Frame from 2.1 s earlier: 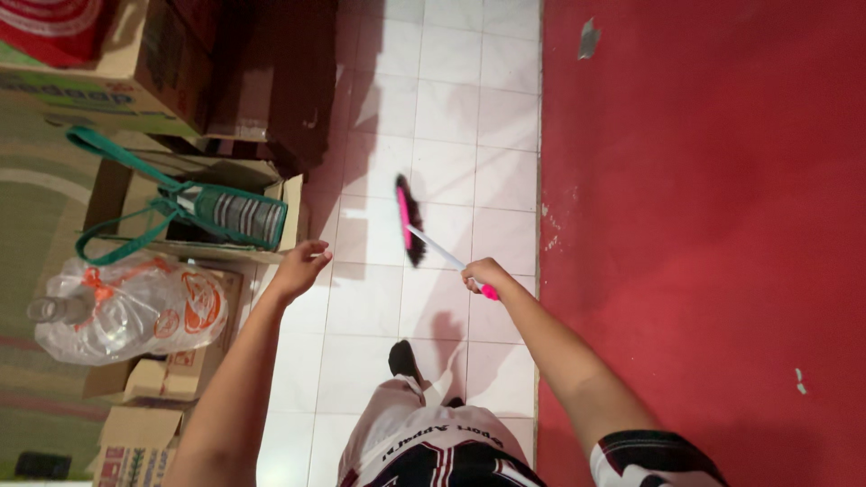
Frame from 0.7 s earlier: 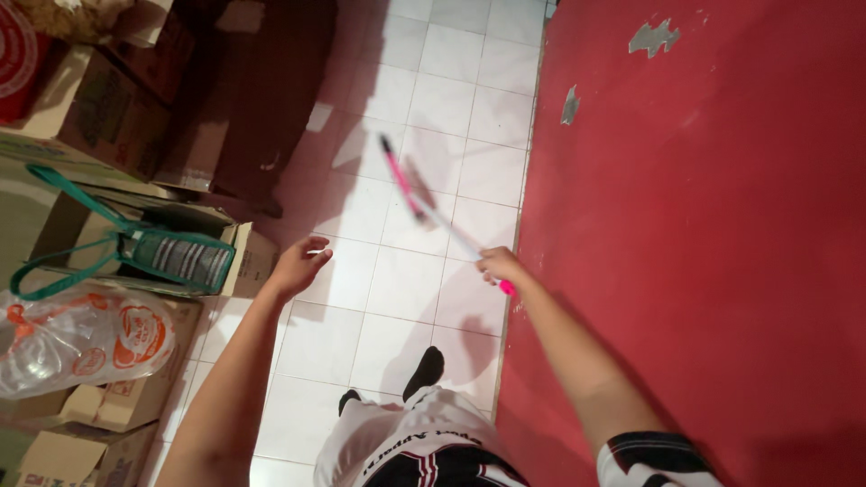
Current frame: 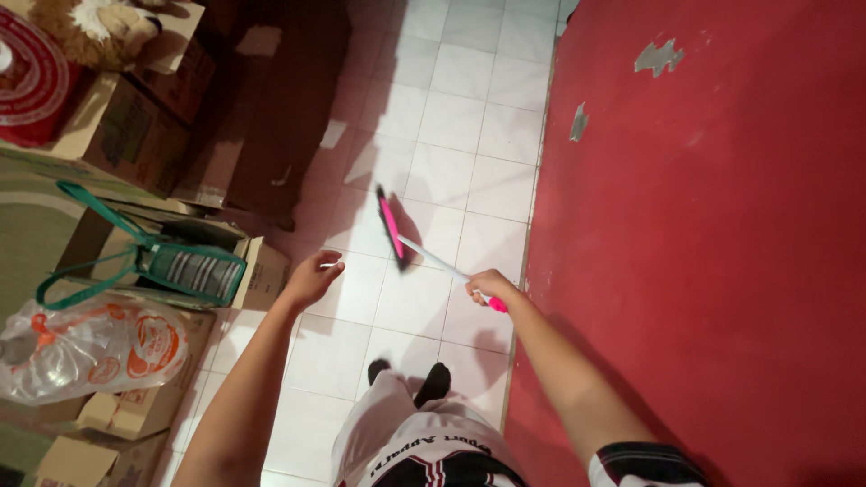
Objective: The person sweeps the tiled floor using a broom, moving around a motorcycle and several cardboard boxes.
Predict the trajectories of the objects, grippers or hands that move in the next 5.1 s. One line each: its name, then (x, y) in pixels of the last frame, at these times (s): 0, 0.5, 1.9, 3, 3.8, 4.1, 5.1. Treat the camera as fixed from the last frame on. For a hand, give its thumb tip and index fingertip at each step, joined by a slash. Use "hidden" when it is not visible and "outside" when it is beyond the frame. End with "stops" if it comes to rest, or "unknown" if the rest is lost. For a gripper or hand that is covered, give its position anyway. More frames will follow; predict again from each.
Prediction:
pink broom with black bristles: (428, 254) (516, 224) (445, 190) (451, 141) (536, 101) (460, 99) (465, 82)
left hand: (342, 265)/(338, 256) (360, 233)/(356, 226) (334, 158)/(331, 158) (383, 121)/(375, 122) (402, 82)/(395, 84) (376, 79)/(372, 81) (398, 26)/(396, 29)
right hand: (467, 290)/(468, 292) (519, 269)/(523, 274) (449, 211)/(451, 215) (472, 170)/(474, 173) (533, 131)/(531, 139) (461, 127)/(462, 132) (478, 104)/(481, 107)

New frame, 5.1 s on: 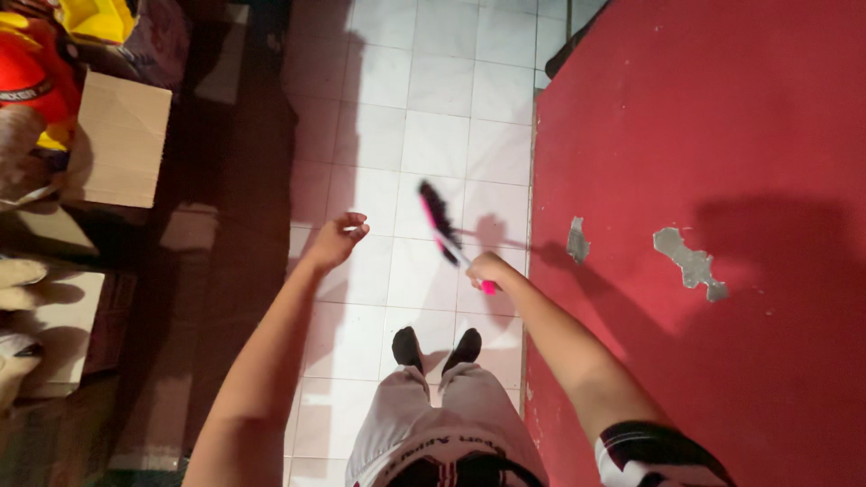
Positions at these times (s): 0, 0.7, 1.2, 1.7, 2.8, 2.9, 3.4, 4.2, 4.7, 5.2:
pink broom with black bristles: (451, 248) (536, 189) (471, 187) (545, 151) (438, 78) (422, 95) (345, 140) (365, 219) (425, 304) (403, 332)
left hand: (367, 227)/(363, 219) (387, 181)/(380, 173) (425, 161)/(415, 158) (405, 164)/(397, 161) (315, 96)/(309, 97) (302, 112)/(296, 112) (280, 203)/(271, 208) (400, 325)/(390, 334) (454, 384)/(445, 391) (505, 445)/(496, 450)
right hand: (469, 274)/(472, 279) (539, 233)/(540, 241) (506, 217)/(510, 218) (541, 179)/(545, 189) (462, 102)/(464, 107) (447, 112)/(448, 114) (381, 123)/(383, 125) (389, 183)/(394, 181) (412, 249)/(406, 256) (410, 286)/(412, 281)

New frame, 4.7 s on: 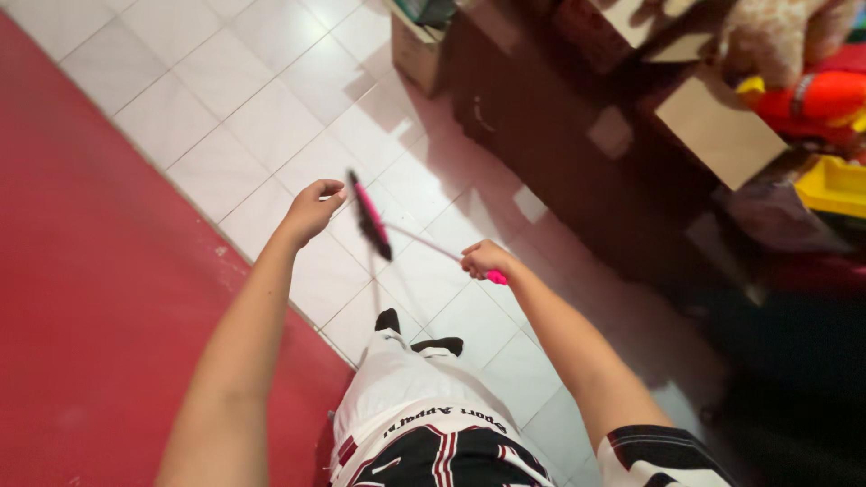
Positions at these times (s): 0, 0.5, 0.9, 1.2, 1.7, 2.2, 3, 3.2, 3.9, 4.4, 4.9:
pink broom with black bristles: (414, 238) (411, 199) (347, 250) (431, 230) (438, 201) (378, 266) (329, 246) (314, 277) (386, 187) (309, 244) (399, 106)
left hand: (343, 196)/(342, 188) (264, 190)/(264, 183) (261, 222)/(259, 213) (304, 247)/(298, 241) (328, 273)/(319, 266) (286, 296)/(279, 288) (232, 256)/(232, 246) (236, 256)/(235, 247) (222, 244)/(220, 235) (239, 238)/(234, 235) (250, 196)/(244, 195)
right hand: (466, 263)/(463, 255) (441, 234)/(443, 240) (400, 255)/(397, 252) (473, 239)/(477, 243) (481, 214)/(485, 220) (427, 253)/(427, 256) (389, 248)/(386, 243) (375, 271)/(372, 266) (434, 212)/(441, 216) (365, 238)/(363, 238) (443, 126)/(449, 132)

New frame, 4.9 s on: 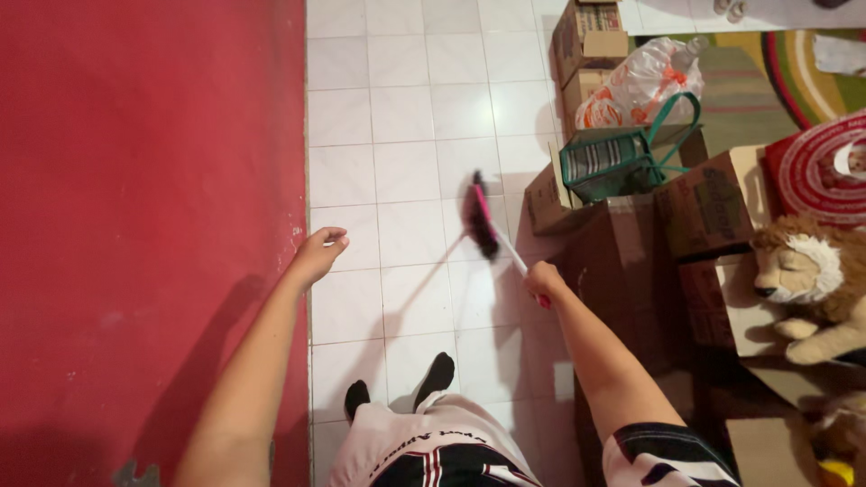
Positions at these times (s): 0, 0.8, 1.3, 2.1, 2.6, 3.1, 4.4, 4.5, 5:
pink broom with black bristles: (503, 242) (414, 251) (437, 191) (446, 186) (403, 180) (403, 178) (438, 127) (455, 116) (385, 142)
left hand: (346, 240)/(343, 233) (315, 230)/(313, 223) (300, 170)/(301, 166) (286, 146)/(288, 144) (285, 135)/(288, 134) (281, 144)/(281, 142) (307, 127)/(304, 129) (313, 122)/(309, 123) (309, 106)/(305, 108)
right hand: (527, 281)/(529, 289) (467, 274)/(465, 267) (461, 227)/(464, 234) (470, 221)/(468, 226) (441, 208)/(442, 211) (436, 199)/(436, 206) (476, 142)/(475, 146) (480, 147)/(484, 150) (443, 146)/(439, 148)

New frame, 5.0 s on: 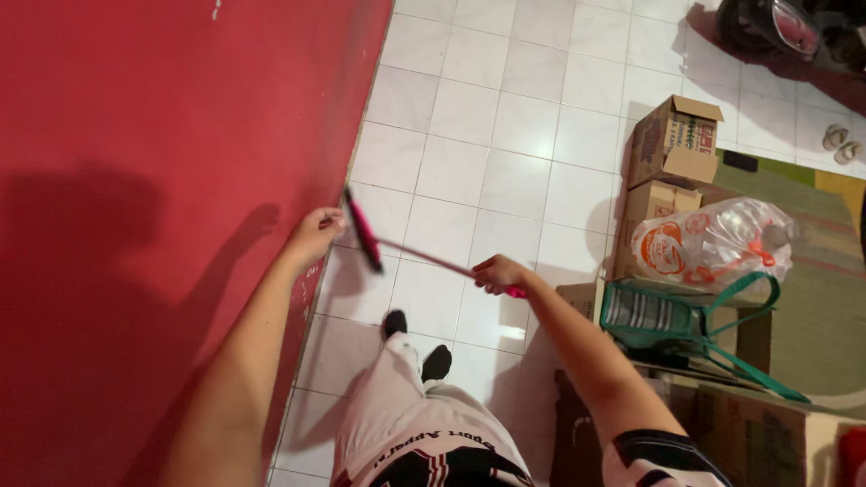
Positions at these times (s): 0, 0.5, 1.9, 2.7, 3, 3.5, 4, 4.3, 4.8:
pink broom with black bristles: (417, 253) (435, 188) (452, 191) (441, 211) (447, 216) (393, 316) (465, 207) (438, 258) (489, 226)
left hand: (344, 221)/(341, 214) (307, 210)/(305, 205) (356, 271)/(348, 270) (338, 339)/(330, 335) (321, 354)/(312, 347) (321, 351)/(316, 342) (315, 360)/(310, 352) (337, 316)/(331, 306) (353, 292)/(347, 284)
right hand: (477, 278)/(473, 274) (467, 223)/(471, 227) (504, 180)/(509, 185) (475, 221)/(483, 226) (494, 226)/(501, 230) (456, 298)/(453, 297) (499, 239)/(503, 246) (505, 262)/(495, 254) (531, 241)/(535, 247)

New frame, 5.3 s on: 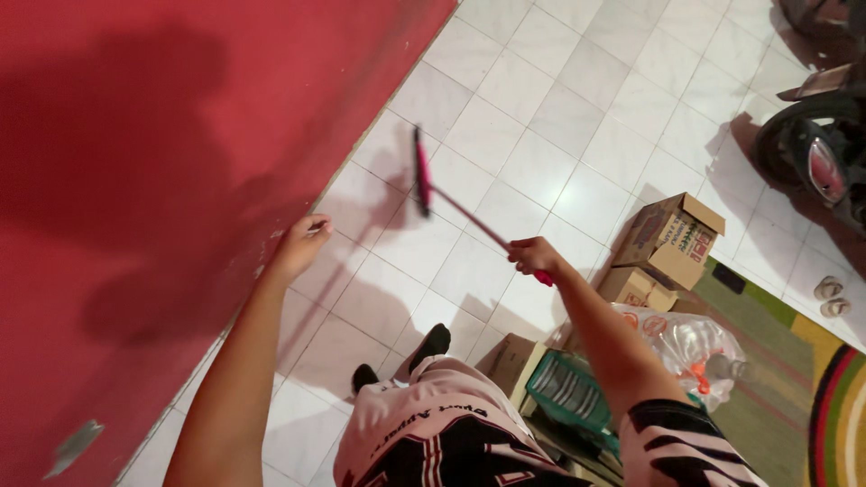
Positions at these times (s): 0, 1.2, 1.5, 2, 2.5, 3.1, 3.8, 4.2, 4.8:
pink broom with black bristles: (464, 212) (473, 206) (526, 186) (423, 161) (475, 142) (401, 152) (471, 146) (420, 128) (512, 70)
left hand: (329, 227)/(327, 220) (405, 145)/(404, 140) (370, 106)/(372, 104) (377, 73)/(380, 73) (326, 93)/(328, 91) (352, 86)/(355, 84) (380, 76)/(383, 74) (385, 63)/(386, 63) (394, 41)/(391, 43)
right hand: (511, 253)/(508, 250) (517, 242)/(513, 242) (519, 236)/(516, 242) (468, 205)/(466, 201) (475, 192)/(475, 197) (449, 191)/(451, 189) (498, 194)/(498, 194) (458, 157)/(457, 159) (522, 100)/(523, 111)

